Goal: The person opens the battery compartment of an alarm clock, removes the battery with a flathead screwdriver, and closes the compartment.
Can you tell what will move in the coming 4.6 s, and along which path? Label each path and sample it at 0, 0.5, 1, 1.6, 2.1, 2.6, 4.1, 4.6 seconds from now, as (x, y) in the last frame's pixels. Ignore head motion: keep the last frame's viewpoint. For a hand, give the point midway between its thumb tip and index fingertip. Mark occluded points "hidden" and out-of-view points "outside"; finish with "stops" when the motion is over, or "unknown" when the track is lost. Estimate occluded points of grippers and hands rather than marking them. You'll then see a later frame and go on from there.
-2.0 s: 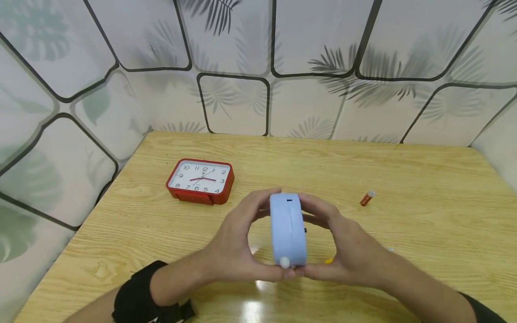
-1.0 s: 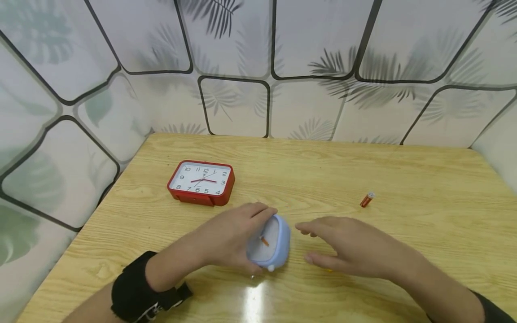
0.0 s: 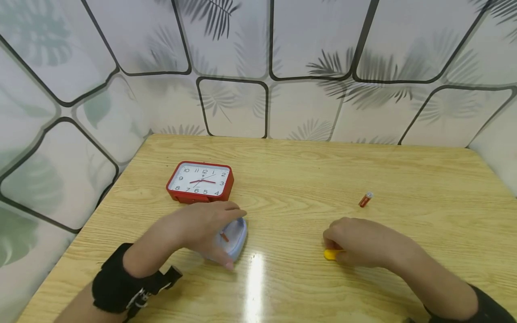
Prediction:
light blue alarm clock: (233, 238) (214, 247) (184, 242) (171, 225) stops
red alarm clock with black back: (200, 182) (200, 182) (200, 182) (202, 182) (209, 186) (235, 194) (273, 231) (273, 237)
left hand: (240, 237) (235, 241) (208, 230) (210, 202) (220, 205) (242, 217) (271, 247) (275, 242)
right hand: (331, 258) (331, 257) (332, 255) (333, 254) (333, 254) (333, 255) (327, 248) (296, 237)

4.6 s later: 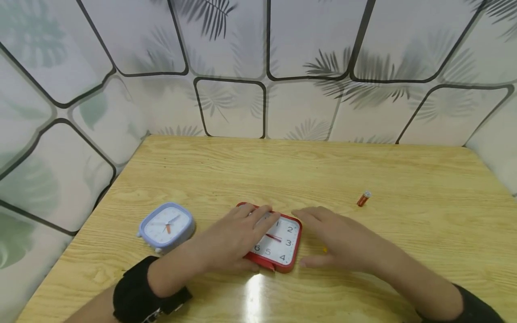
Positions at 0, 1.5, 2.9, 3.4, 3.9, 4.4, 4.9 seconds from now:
red alarm clock with black back: (271, 238) (273, 243) (266, 222) (281, 210) (283, 211) (283, 223) (283, 238)
black battery cover: hidden hidden (282, 235) (286, 225) (282, 223) (281, 232) (282, 247)
left hand: (273, 243) (275, 246) (268, 221) (262, 204) (261, 204) (265, 229) (262, 249)
right hand: (295, 237) (292, 238) (294, 233) (306, 216) (303, 221) (300, 230) (298, 240)

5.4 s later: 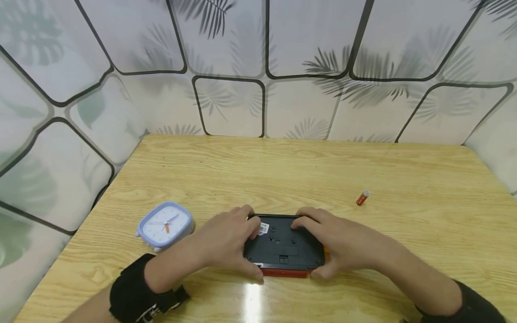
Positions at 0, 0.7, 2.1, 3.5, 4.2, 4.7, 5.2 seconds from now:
red alarm clock with black back: (284, 244) (286, 255) (290, 257) stops
black battery cover: (284, 252) (289, 263) (283, 259) (284, 257) (299, 231) (318, 207) (330, 221)
left hand: (257, 260) (261, 271) stops
right hand: (299, 250) (289, 260) (291, 258) (294, 257) (313, 223) (329, 210) (344, 225)

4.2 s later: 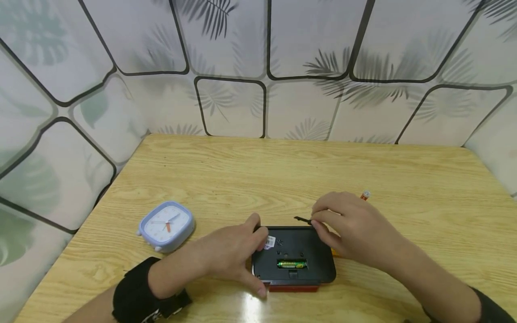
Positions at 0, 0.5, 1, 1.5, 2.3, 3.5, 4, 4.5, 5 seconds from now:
yellow-handled flathead screwdriver: (335, 252) (335, 252) (335, 252) (339, 248) (350, 232) (294, 233) (285, 243) (277, 237) (275, 238)
black battery cover: (305, 220) (321, 202) (331, 216) (336, 215) stops
left hand: (263, 272) (263, 272) (263, 272) (263, 272) (274, 279) (282, 234) (292, 246) (284, 239) (278, 236)
right hand: (314, 221) (330, 209) (344, 224) (340, 246) (337, 239) (296, 231) (288, 245) (293, 254) (296, 255)

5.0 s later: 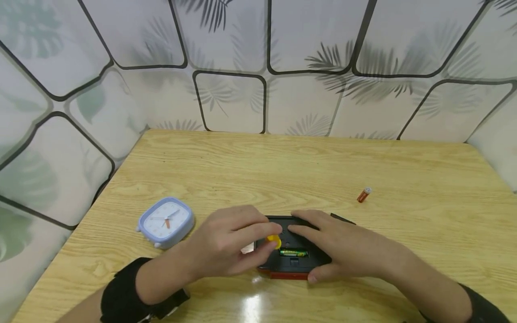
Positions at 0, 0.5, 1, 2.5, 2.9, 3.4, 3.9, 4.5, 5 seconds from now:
yellow-handled flathead screwdriver: (275, 241) (269, 239) (267, 237) (248, 238) (251, 230) (261, 229) (255, 230) (248, 239) (248, 240)
left hand: (278, 235) (268, 233) (263, 230) (250, 237) (255, 231) (264, 231) (258, 232) (248, 249) (252, 250)

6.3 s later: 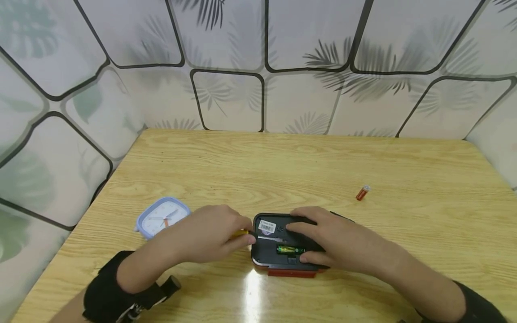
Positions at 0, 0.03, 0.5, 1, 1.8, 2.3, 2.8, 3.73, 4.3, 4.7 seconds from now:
yellow-handled flathead screwdriver: (247, 233) (246, 234) (246, 239) (246, 237) (246, 239) (246, 240) (256, 240) (261, 248) (255, 241) (248, 231)
green AA battery: (291, 249) (291, 249) (291, 249) (291, 249) (291, 249) (291, 249) (297, 248) (302, 246) (298, 245) (290, 250)
left hand: (252, 243) (250, 244) (247, 248) (251, 247) (248, 249) (253, 249) (264, 246) (266, 257) (261, 247) (253, 236)

